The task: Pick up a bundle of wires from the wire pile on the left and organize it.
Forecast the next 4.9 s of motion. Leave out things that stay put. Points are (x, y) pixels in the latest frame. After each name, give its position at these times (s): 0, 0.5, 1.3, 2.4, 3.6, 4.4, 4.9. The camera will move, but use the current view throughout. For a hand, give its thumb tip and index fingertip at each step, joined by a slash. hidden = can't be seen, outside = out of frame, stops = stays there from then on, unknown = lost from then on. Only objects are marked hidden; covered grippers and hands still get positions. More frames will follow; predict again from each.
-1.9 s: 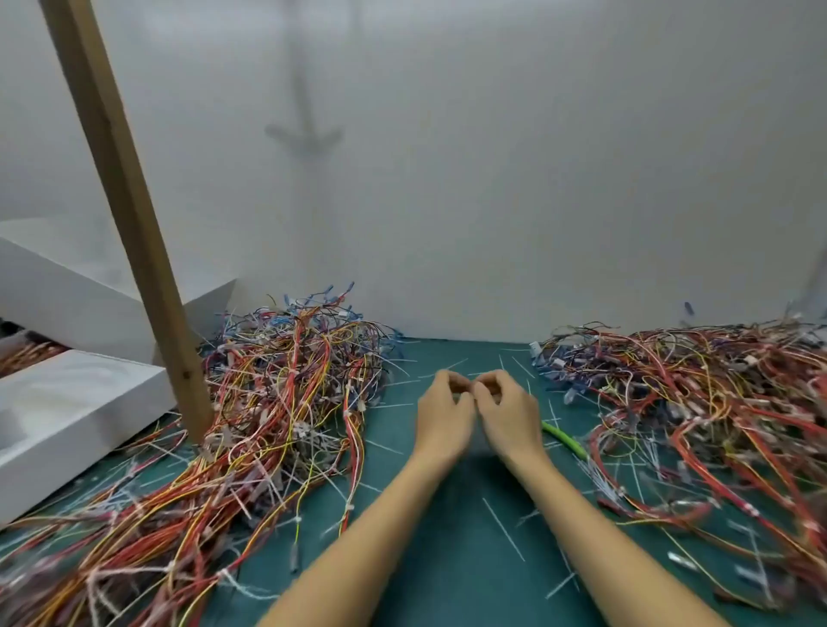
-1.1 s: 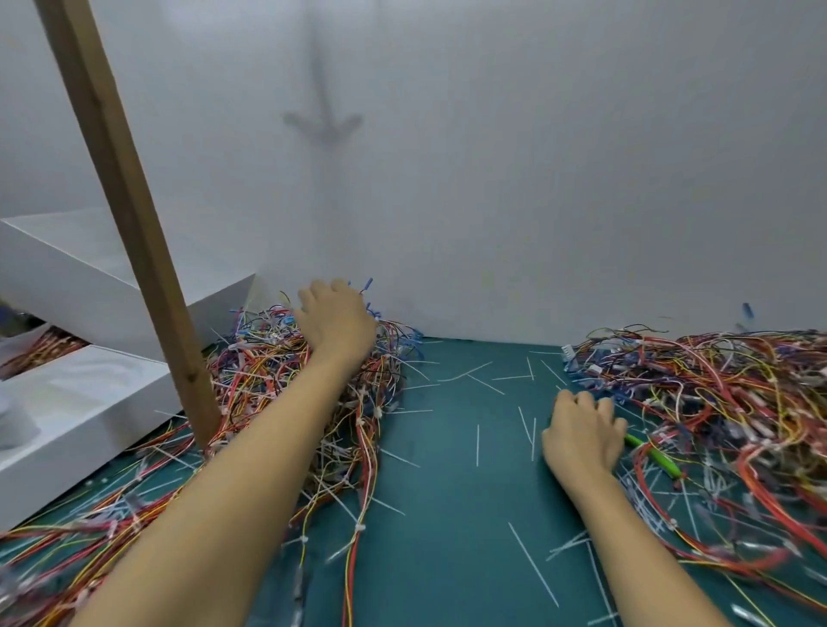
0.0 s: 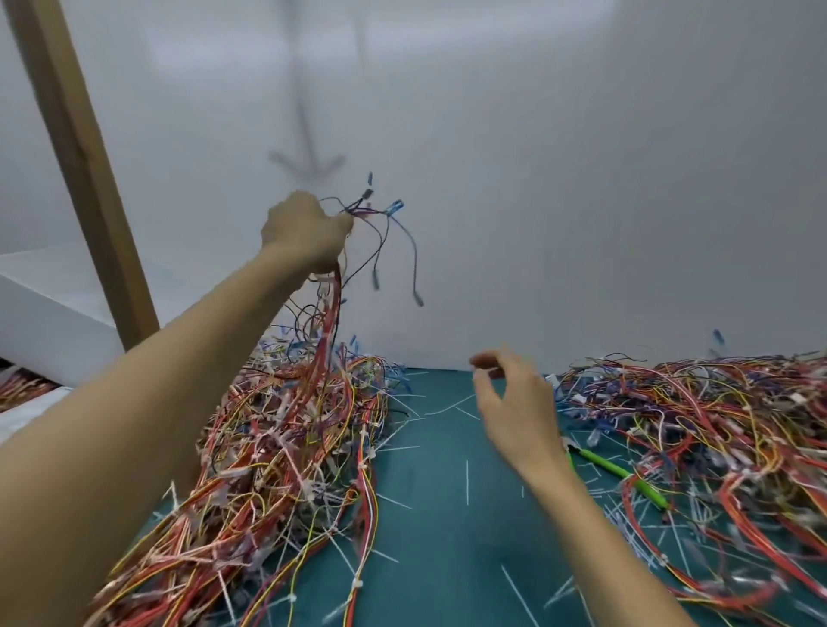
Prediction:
multicolored wire bundle with blue connectors: (328, 323) (462, 395) (485, 428) (562, 411) (486, 478) (423, 479) (459, 406)
left hand: (342, 217)/(325, 237) (470, 265)/(493, 251) (449, 351)/(456, 361) (481, 465)/(452, 420) (341, 399)/(347, 360) (389, 400)/(383, 388) (383, 421)/(335, 445)
right hand: (480, 370)/(470, 361) (483, 273)/(466, 291) (483, 319)/(460, 293) (562, 270)/(544, 233) (472, 393)/(481, 390) (411, 490)/(407, 480) (463, 416)/(458, 409)

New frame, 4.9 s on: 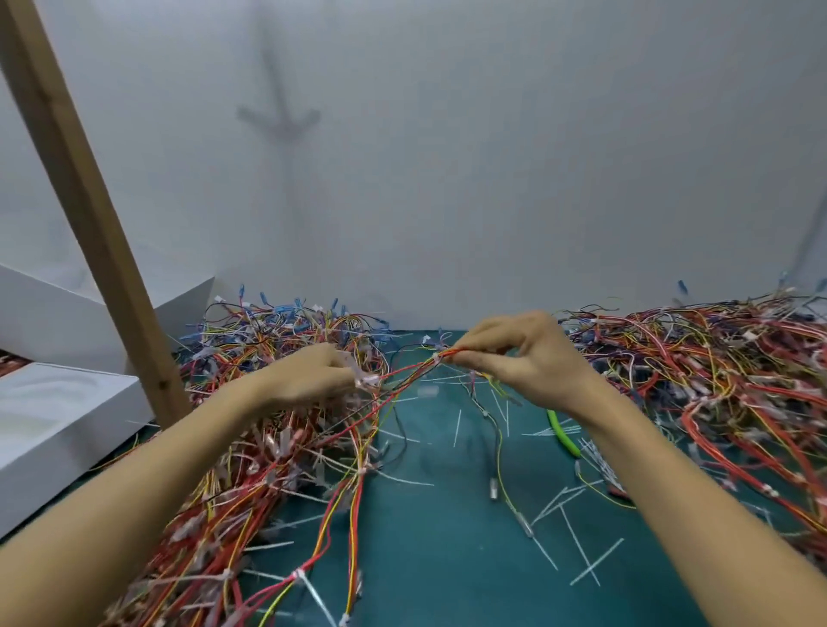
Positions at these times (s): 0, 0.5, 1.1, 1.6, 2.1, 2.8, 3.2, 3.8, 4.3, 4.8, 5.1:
multicolored wire bundle with blue connectors: (450, 353) (499, 346) (548, 384) (527, 385) (549, 379) (522, 399) (515, 427) (524, 449) (509, 429) (524, 365) (550, 355)
left hand: (377, 372)/(331, 396) (395, 359)/(390, 414) (367, 366)/(360, 380) (476, 370)/(472, 379) (373, 389)/(390, 388) (468, 359)/(472, 384) (455, 368)/(463, 369) (433, 361)/(434, 354) (470, 296)/(473, 305) (515, 282)/(498, 277) (543, 318)/(530, 304)
right hand: (454, 360)/(449, 354) (489, 325)/(487, 322) (557, 300)/(552, 301) (517, 313)/(514, 299) (543, 321)/(546, 306) (513, 418)/(501, 404) (497, 381)/(514, 380) (495, 359)/(512, 359) (480, 366)/(498, 359) (541, 276)/(522, 278) (547, 248)/(526, 264)

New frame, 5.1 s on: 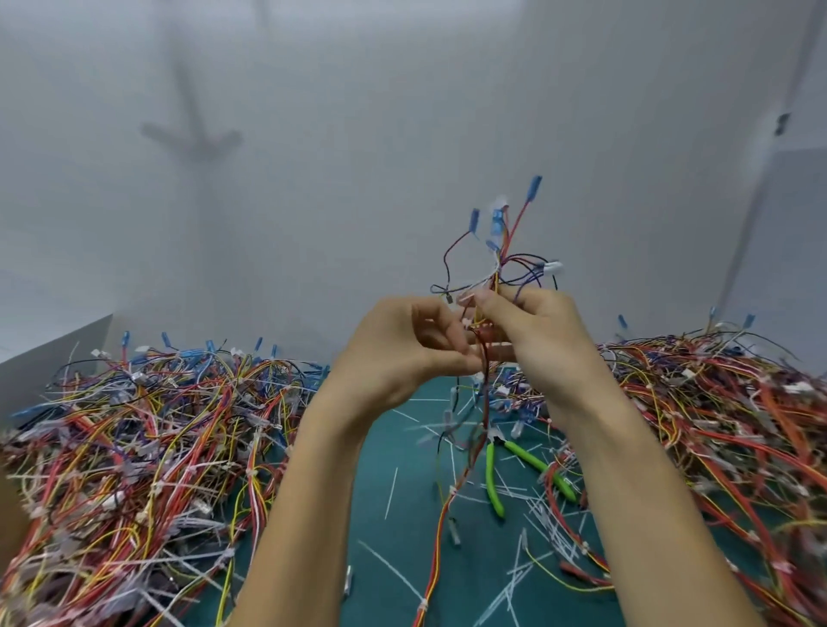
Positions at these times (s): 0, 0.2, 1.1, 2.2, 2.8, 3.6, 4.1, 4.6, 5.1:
multicolored wire bundle with blue connectors: (486, 414) (496, 407) (472, 397) (468, 377) (470, 362) (452, 369) (450, 356) (455, 355) (462, 351)
left hand: (477, 370)/(461, 354) (467, 341)/(442, 347) (430, 281)/(438, 283) (395, 296)/(406, 280) (373, 237)/(403, 306) (441, 314)/(446, 317) (405, 290)/(415, 286) (420, 284)/(431, 274) (437, 305)/(439, 280)
right hand: (479, 289)/(457, 306) (481, 287)/(457, 298) (445, 301)/(416, 319) (464, 292)/(456, 301) (488, 272)/(483, 275) (476, 280)/(478, 275) (441, 301)/(426, 302) (434, 303)/(427, 288) (454, 287)/(454, 267)

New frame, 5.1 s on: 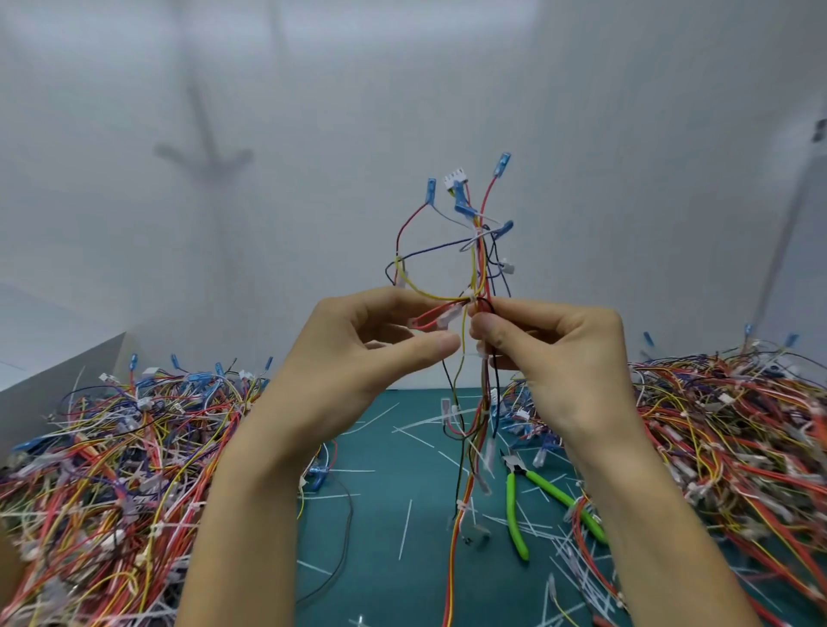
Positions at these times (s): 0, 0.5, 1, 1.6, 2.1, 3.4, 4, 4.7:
multicolored wire bundle with blue connectors: (485, 388) (482, 380) (486, 384) (474, 383) (474, 381) (511, 369) (511, 362) (500, 377)
left hand: (458, 340)/(458, 310) (419, 333)/(423, 339) (460, 397)/(439, 376) (457, 378)/(450, 374) (445, 378)/(450, 338) (406, 332)/(410, 305) (382, 317)/(393, 307) (501, 393)/(492, 395)
right hand: (474, 315)/(474, 295) (494, 305)/(493, 286) (507, 300)/(505, 283) (482, 319)/(467, 288) (461, 350)/(464, 298) (492, 323)/(492, 290) (508, 327)/(517, 292) (494, 327)/(510, 287)

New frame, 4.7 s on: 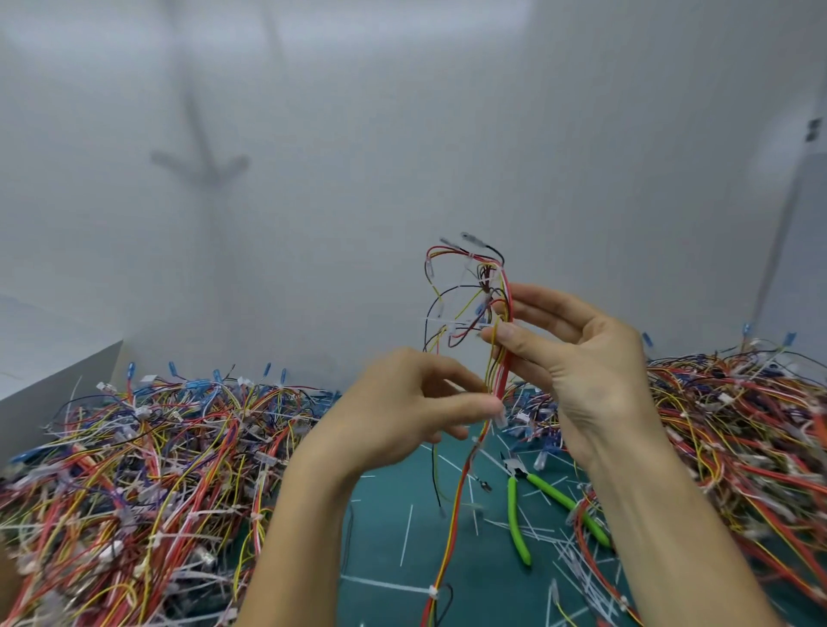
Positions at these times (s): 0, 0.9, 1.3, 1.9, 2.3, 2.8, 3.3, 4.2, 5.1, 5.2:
multicolored wire bundle with blue connectors: (499, 381) (415, 367) (421, 362) (420, 308) (421, 301) (430, 327) (485, 403) (449, 406) (511, 396) (512, 396)
left hand: (500, 397)/(491, 399) (417, 344)/(427, 343) (409, 335)/(418, 322) (371, 292)/(373, 282) (366, 290)/(374, 276) (441, 349)/(439, 353) (466, 474)/(478, 474) (433, 340)/(418, 298) (429, 398)/(437, 405) (426, 386)/(434, 396)
right hand: (492, 331)/(508, 291) (453, 362)/(448, 333) (426, 434)/(418, 410) (461, 376)/(448, 376) (464, 361)/(453, 361) (475, 328)/(439, 352) (482, 329)/(468, 304) (464, 324)/(463, 316) (523, 288)/(496, 274) (524, 287)/(497, 276)

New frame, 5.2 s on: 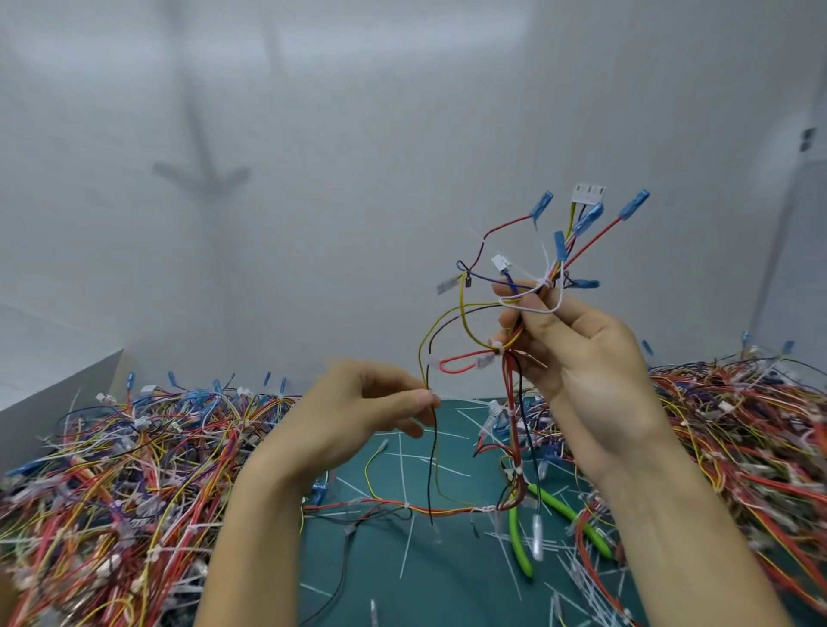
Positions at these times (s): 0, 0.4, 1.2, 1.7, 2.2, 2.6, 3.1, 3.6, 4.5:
multicolored wire bundle with blue connectors: (512, 407) (519, 408) (511, 409) (496, 403) (503, 397) (506, 393) (494, 391) (478, 354) (501, 372)
left hand: (426, 396)/(434, 407) (405, 380)/(417, 395) (493, 419)/(492, 412) (492, 408)/(492, 409) (421, 420)/(432, 357) (460, 507)/(461, 496) (412, 424)/(418, 447) (358, 341)/(385, 336) (386, 410)/(425, 396)
right hand: (523, 298)/(495, 288) (529, 302)/(508, 302) (536, 296)/(505, 289) (495, 328)/(490, 304) (506, 316)/(516, 274) (520, 309)/(523, 266) (540, 306)/(543, 270) (551, 307)/(554, 267) (548, 310)/(548, 260)

